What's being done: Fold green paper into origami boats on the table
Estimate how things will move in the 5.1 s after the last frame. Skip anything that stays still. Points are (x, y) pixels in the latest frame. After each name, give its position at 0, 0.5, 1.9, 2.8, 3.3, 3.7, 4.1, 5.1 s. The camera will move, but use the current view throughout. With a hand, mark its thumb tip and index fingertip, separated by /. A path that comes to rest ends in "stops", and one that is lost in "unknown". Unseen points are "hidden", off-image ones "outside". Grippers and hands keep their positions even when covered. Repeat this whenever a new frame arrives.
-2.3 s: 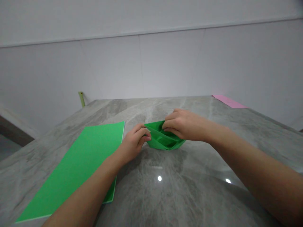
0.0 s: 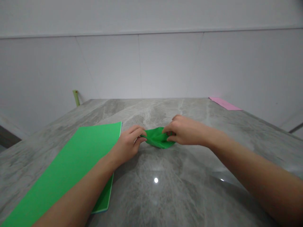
green origami boat: (160, 136) (163, 141) (155, 155) (155, 155) (153, 152) (151, 148) (151, 148) (146, 146)
green origami boat: (161, 144) (163, 149) (156, 163) (156, 163) (154, 159) (152, 155) (152, 155) (147, 153)
left hand: (145, 138)/(148, 141) (148, 143)/(153, 143) (146, 133)/(149, 132) (148, 136)/(146, 148) (148, 138)/(150, 145) (148, 141)/(151, 139) (147, 142)/(150, 142) (146, 138)/(147, 138)
right hand: (168, 138)/(168, 140) (165, 141)/(165, 145) (150, 134)/(154, 142) (153, 131)/(158, 140) (155, 129)/(160, 139) (153, 138)/(149, 139) (154, 139)/(152, 140) (150, 142)/(150, 141)

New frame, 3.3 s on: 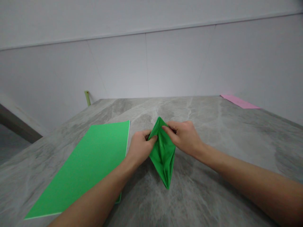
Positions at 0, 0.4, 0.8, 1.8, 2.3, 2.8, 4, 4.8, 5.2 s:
green origami boat: (162, 150) (160, 146) (160, 146) (155, 144) hidden hidden (157, 137) (148, 127) (153, 125)
green origami boat: (163, 158) (161, 154) (161, 153) (156, 151) hidden hidden (158, 143) (148, 132) (153, 131)
left hand: (158, 137)/(159, 144) (157, 139)/(160, 137) (157, 140)/(159, 140) (155, 136)/(156, 136) unknown
right hand: (164, 127)/(169, 137) (162, 136)/(158, 138) (163, 137)/(161, 138) (160, 141)/(159, 140) (161, 142)/(156, 142) (164, 132)/(159, 138) (163, 145)/(161, 145) (168, 119)/(163, 124) (165, 126)/(166, 122)

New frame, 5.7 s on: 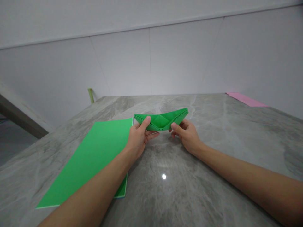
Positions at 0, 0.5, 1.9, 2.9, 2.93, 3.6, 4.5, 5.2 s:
green origami boat: (160, 120) hidden (161, 124) (166, 132) (166, 132) (202, 117) (215, 123) (215, 123)
green origami boat: (160, 125) (157, 125) (161, 129) (165, 138) (166, 138) (200, 121) (216, 128) (216, 128)
left hand: (151, 118)/(154, 120) (150, 117)/(155, 120) (151, 127)/(149, 116) (160, 124)/(160, 126) (160, 124)/(160, 125) (157, 124)/(155, 124) (154, 129)/(153, 127) (130, 131)/(133, 127)
right hand: (171, 124)/(170, 124) (171, 120)/(168, 131) (171, 129)/(170, 124) (168, 133)/(166, 133) (169, 132)/(167, 132) (209, 119)/(202, 120) (177, 135)/(180, 134) (163, 144)/(158, 142)

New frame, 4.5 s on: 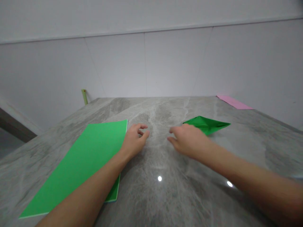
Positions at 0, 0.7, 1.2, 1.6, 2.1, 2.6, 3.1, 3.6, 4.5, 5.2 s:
bright green paper sheet: (89, 156) (89, 156) (89, 156) (89, 156) (89, 156) (98, 157) (140, 161) (167, 153) (171, 173) (165, 162)
stack of colored paper: (89, 159) (89, 159) (89, 159) (89, 159) (89, 159) (89, 159) (89, 159) (94, 163) (71, 157) (71, 157)
left hand: (147, 131)/(147, 128) (124, 133)/(127, 129) (130, 129)/(126, 121) (134, 129)/(129, 123) (131, 124)/(123, 120) (124, 121)/(123, 118) (152, 114)/(153, 113) (109, 133)/(106, 124) (129, 131)/(131, 128) (140, 128)/(138, 125)
right hand: (170, 136)/(173, 135) (156, 146)/(151, 143) (163, 135)/(164, 132) (162, 134)/(163, 131) (163, 134)/(163, 132) (163, 133)/(163, 130) (156, 130)/(153, 128) (168, 124)/(165, 124) (176, 131)/(175, 134) (185, 121)/(182, 121)

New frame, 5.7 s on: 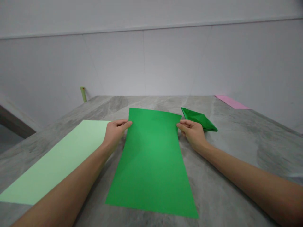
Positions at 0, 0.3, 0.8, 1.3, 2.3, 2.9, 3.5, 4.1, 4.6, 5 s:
bright green paper sheet: (153, 156) (154, 152) (158, 148) (151, 140) (150, 142) (155, 141) stops
left hand: (133, 123)/(132, 123) (130, 122)/(129, 122) (135, 128)/(133, 126) (132, 129)/(132, 126) (131, 130)/(132, 126) (135, 130)/(135, 127) (136, 130)/(134, 125) (134, 133)/(135, 128) stops
right hand: (175, 124)/(178, 125) (177, 121)/(181, 122) (179, 125)/(176, 125) (176, 124)/(178, 119) (173, 130)/(171, 118) (171, 131)/(170, 120) (171, 130)/(171, 119) (171, 130)/(170, 120) (170, 129)/(167, 124) (170, 131)/(167, 127)

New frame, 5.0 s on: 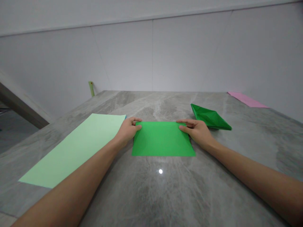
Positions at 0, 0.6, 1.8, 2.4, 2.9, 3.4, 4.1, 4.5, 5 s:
left hand: (142, 127)/(143, 122) (143, 127)/(143, 122) (153, 137)/(156, 123) (156, 139)/(157, 122) (155, 138)/(157, 122) (154, 136)/(155, 121) (153, 134)/(154, 120) (157, 140)/(158, 124) unknown

